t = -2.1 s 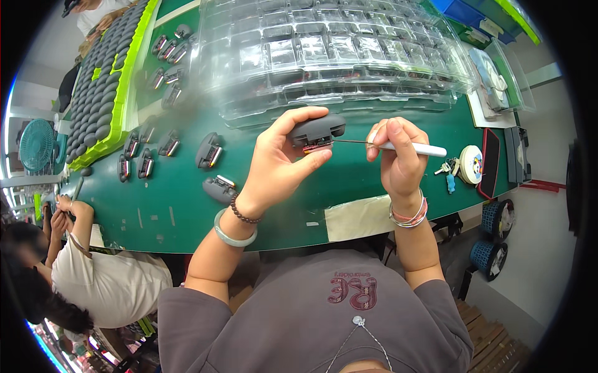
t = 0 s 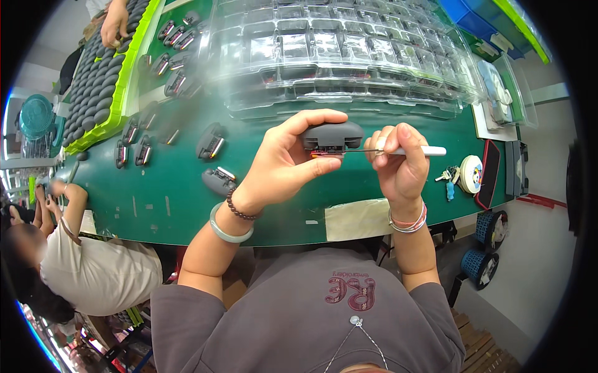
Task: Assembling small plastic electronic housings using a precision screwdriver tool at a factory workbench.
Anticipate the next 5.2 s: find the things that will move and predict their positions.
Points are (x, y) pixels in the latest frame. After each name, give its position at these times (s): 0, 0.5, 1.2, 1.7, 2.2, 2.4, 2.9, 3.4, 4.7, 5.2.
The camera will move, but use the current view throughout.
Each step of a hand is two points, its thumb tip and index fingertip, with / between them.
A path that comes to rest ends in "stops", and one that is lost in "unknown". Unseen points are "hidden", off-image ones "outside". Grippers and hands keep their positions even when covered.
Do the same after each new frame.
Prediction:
white-handled precision screwdriver: (404, 151) (385, 140) (401, 144) (401, 145) (419, 145) (430, 195) (388, 212) (389, 211) hidden (380, 193)
dark gray plastic electronic housing: (332, 139) (326, 133) (321, 129) (318, 127) (281, 131) (118, 144) (118, 159) hidden hidden (127, 174)
dark gray plastic electronic housing: hidden hidden hidden hidden hidden hidden hidden hidden (268, 78) (312, 140)
left hand: (338, 163)/(344, 120) (337, 158)/(334, 111) unknown
right hand: (407, 126)/(391, 152) (389, 114)/(384, 139) (410, 118)/(395, 143) (410, 119)/(395, 144) (432, 132)/(417, 147) (428, 176)/(410, 174) (379, 200)/(379, 194) (376, 200)/(379, 193) (367, 247)/(384, 251) (360, 176)/(374, 172)

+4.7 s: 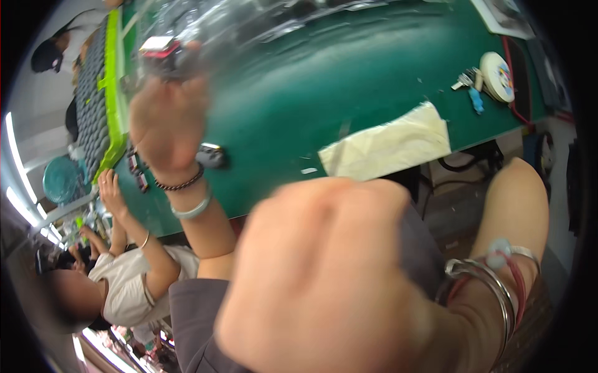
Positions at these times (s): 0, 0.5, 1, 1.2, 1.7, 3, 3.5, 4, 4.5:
white-handled precision screwdriver: hidden (356, 124) (392, 95) (390, 98) (387, 97) (388, 88) (389, 93) (389, 86) (407, 94)
dark gray plastic electronic housing: (166, 58) (237, 92) (248, 89) (253, 90) (266, 95) (272, 94) (273, 98) (285, 98) (249, 90)
left hand: (129, 90)/(151, 45) (243, 94)/(246, 60) (287, 113)/(258, 62) (287, 114)/(262, 68) (299, 123)/(276, 73) (304, 118)/(285, 68) (305, 122)/(284, 73) (312, 124)/(297, 70) (284, 98)/(264, 62)
right hand: (330, 213)/(352, 219) (315, 109)/(338, 98) (402, 61)/(363, 90) (391, 64)/(359, 96) (377, 66)/(353, 100) (392, 56)/(367, 88) (391, 57)/(369, 94) (389, 52)/(377, 88) (418, 68)/(386, 86)

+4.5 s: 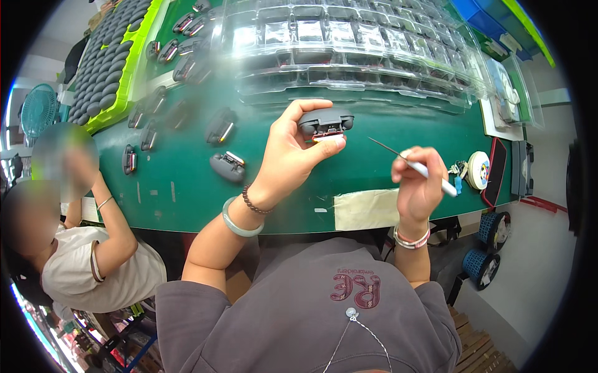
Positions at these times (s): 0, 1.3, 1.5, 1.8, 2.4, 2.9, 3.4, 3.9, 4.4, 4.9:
white-handled precision screwdriver: (420, 169) (378, 198) (368, 205) (369, 202) (374, 205) (402, 196) (421, 139) (404, 153) (412, 159) (410, 160)
dark gray plastic electronic housing: (325, 124) hidden hidden (171, 21) stops
dark gray plastic electronic housing: hidden hidden hidden outside outside (282, 42) (312, 110) (321, 128) stops
left hand: (342, 141)/(332, 105) (174, 8)/(163, 10) outside outside outside (285, 39)/(296, 28) (324, 123)/(320, 93) (332, 152)/(331, 110) (333, 157)/(330, 112) (333, 157)/(333, 115)
right hand: (434, 154)/(408, 159) (368, 193)/(370, 184) (362, 199)/(366, 188) (356, 200)/(362, 188) (362, 202)/(367, 191) (392, 182)/(384, 173) (435, 128)/(414, 125) (414, 133)/(391, 147) (417, 138)/(393, 152) (414, 138)/(390, 153)

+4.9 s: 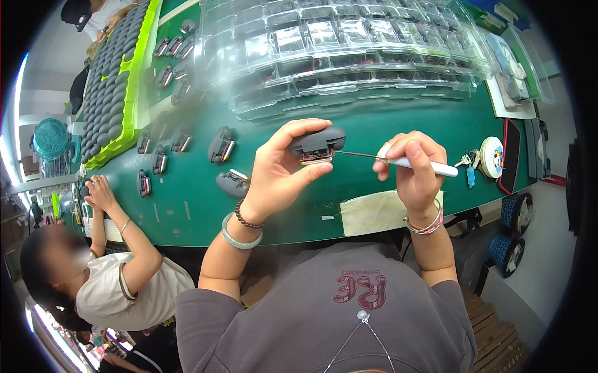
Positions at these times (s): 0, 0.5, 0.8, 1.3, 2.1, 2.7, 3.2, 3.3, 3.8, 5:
white-handled precision screwdriver: (411, 163) (407, 163) (404, 156) (388, 145) (405, 160) (405, 164) (400, 155) (400, 155) (396, 151) (407, 210)
dark gray plastic electronic housing: (317, 144) (321, 148) (325, 152) (319, 149) (315, 149) (319, 155) (319, 155) (318, 155) (317, 153) (282, 140)
left hand: (331, 168)/(326, 124) (334, 172)/(328, 126) (337, 174)/(335, 130) (337, 170)/(332, 125) (334, 170)/(329, 127) (336, 173)/(337, 137) (337, 177)/(337, 136) (336, 176)/(336, 134) (335, 178)/(331, 130) (317, 151)/(303, 109)
right hand: (413, 139)/(390, 157) (404, 142)/(383, 160) (406, 129)/(389, 154) (391, 123)/(382, 141) (413, 135)/(390, 156) (409, 138)/(388, 161) (407, 130)/(389, 154) (406, 130)/(388, 155) (400, 125)/(387, 150) (410, 195)/(395, 201)

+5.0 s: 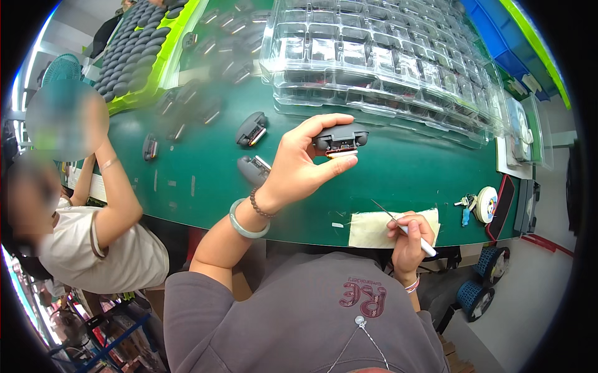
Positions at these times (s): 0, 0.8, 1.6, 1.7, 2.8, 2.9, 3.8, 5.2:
white-handled precision screwdriver: (409, 232) (407, 231) (405, 233) (402, 230) (410, 231) (421, 230) (434, 182) (418, 171)
dark gray plastic electronic housing: (340, 139) (257, 137) hidden hidden hidden hidden (182, 148) (182, 148)
dark gray plastic electronic housing: hidden hidden hidden hidden outside outside (355, 136) (369, 152)
left hand: (353, 160)/(350, 119) (275, 148)/(260, 115) (399, 14)/outside (414, 11)/outside outside outside (365, 161)/(368, 118) (374, 175)/(379, 134)
right hand: (415, 219)/(400, 223) (410, 219)/(398, 219) (398, 223)/(401, 218) (396, 223)/(400, 217) (403, 222)/(402, 219) (412, 217)/(406, 217) (421, 171)/(403, 169) (419, 156)/(406, 168)

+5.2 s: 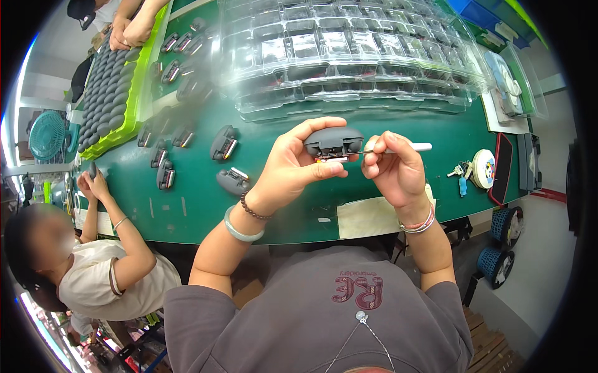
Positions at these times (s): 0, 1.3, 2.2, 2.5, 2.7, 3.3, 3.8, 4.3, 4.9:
white-handled precision screwdriver: (392, 150) (399, 157) (388, 149) (422, 177) (402, 214) (390, 237) (381, 226) stops
dark gray plastic electronic housing: (334, 143) (331, 151) (327, 145) (313, 131) (308, 130) (322, 145) (328, 152) (326, 150) (329, 155)
left hand: (341, 166)/(342, 121) (339, 174)/(343, 130) (339, 169)/(338, 124) (327, 151)/(321, 109) (323, 149)/(316, 109) (337, 168)/(334, 123) (339, 174)/(338, 129) (338, 170)/(336, 126) (339, 173)/(339, 131)
right hand: (392, 134)/(379, 150) (395, 145)/(378, 163) (389, 135)/(377, 154) (420, 165)/(396, 166) (394, 206)/(386, 190) (375, 229)/(373, 211) (361, 206)/(363, 193) (361, 204)/(362, 194) (361, 205)/(363, 199)

